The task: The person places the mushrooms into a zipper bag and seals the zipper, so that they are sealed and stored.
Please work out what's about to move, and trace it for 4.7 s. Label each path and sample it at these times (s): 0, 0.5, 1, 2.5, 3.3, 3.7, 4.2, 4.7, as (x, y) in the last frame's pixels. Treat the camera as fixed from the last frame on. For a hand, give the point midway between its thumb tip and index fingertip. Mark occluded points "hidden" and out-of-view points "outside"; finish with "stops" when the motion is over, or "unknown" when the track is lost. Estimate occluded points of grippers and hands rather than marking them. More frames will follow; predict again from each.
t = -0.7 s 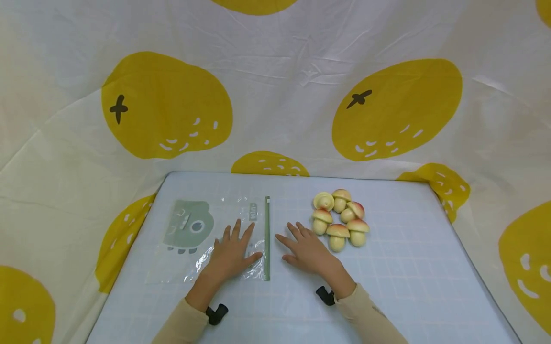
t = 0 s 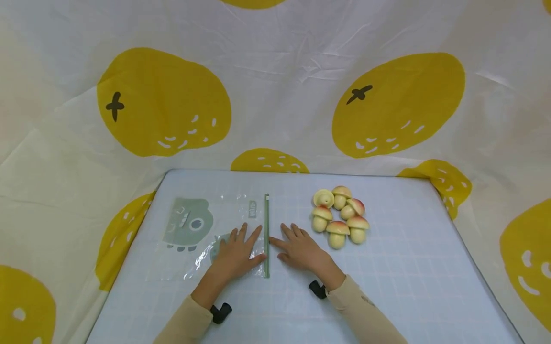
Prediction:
left hand: (262, 243) (271, 244) (261, 245) (229, 249) (238, 250) stops
right hand: (273, 250) (274, 248) (273, 248) (273, 249) (272, 249) (277, 239) (291, 233) (330, 219)

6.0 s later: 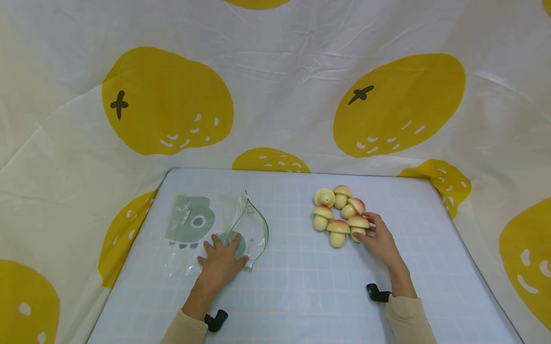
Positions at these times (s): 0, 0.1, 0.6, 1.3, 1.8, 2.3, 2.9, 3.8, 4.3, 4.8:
cream toy mushroom with red-tipped cap: (358, 226) (358, 226) (362, 226) (347, 219) (317, 217) (284, 223) (260, 225) (250, 229) (247, 222) (236, 213)
right hand: (360, 224) (360, 225) (366, 225) (350, 217) (319, 217) (285, 222) (259, 226) (253, 228) (253, 223) (246, 224)

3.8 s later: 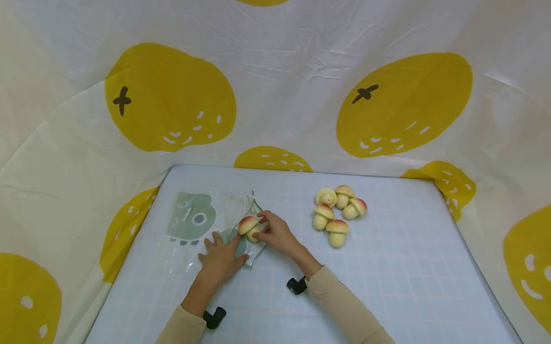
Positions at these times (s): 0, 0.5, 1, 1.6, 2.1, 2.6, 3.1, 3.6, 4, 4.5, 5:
cream toy mushroom with red-tipped cap: (251, 227) (248, 221) (237, 212) (230, 205) stops
right hand: (253, 227) (254, 222) (247, 222) (240, 220) (240, 219) (259, 220) (283, 219) (306, 223) (327, 227) (355, 218) (369, 206)

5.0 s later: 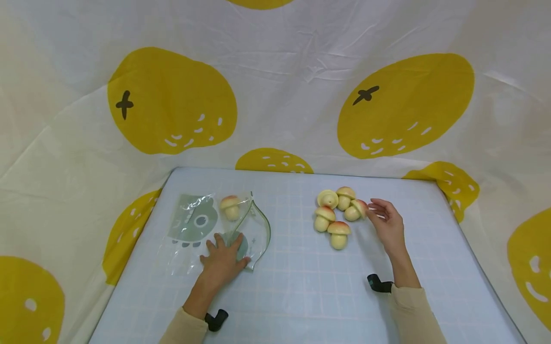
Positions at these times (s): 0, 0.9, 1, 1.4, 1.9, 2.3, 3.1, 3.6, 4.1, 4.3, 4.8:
cream toy mushroom with red-tipped cap: (356, 209) (357, 210) (356, 209) (358, 210) (361, 211) (363, 210) (345, 204) (313, 206) (281, 213) (272, 218) (257, 226)
right hand: (370, 207) (363, 203) (362, 203) (360, 207) (366, 208) (369, 207) (350, 202) (315, 203) (282, 212) (270, 216) (253, 223)

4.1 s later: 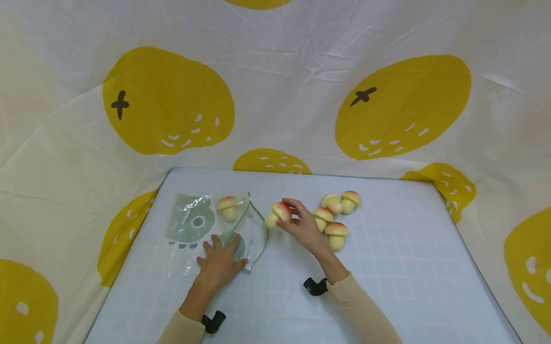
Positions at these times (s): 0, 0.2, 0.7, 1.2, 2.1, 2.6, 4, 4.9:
cream toy mushroom with red-tipped cap: (279, 214) (269, 219) (254, 227) (254, 224) (243, 222) (243, 215) (234, 214) (237, 214)
right hand: (279, 213) (268, 217) (251, 224) (252, 222) (246, 231) (246, 223) (244, 217) (282, 222)

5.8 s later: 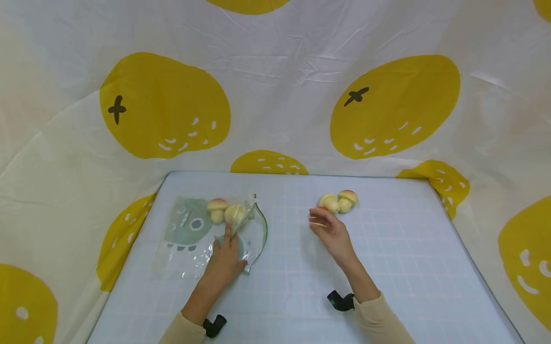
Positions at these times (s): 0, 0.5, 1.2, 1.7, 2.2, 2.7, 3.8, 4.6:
cream toy mushroom with red-tipped cap: (334, 233) (334, 233) (333, 234) (333, 234) (332, 234) (333, 234) (319, 227) (278, 224)
right hand: (310, 219) (333, 214) (340, 225) (336, 225) (335, 227) (336, 228) (323, 224) (280, 220)

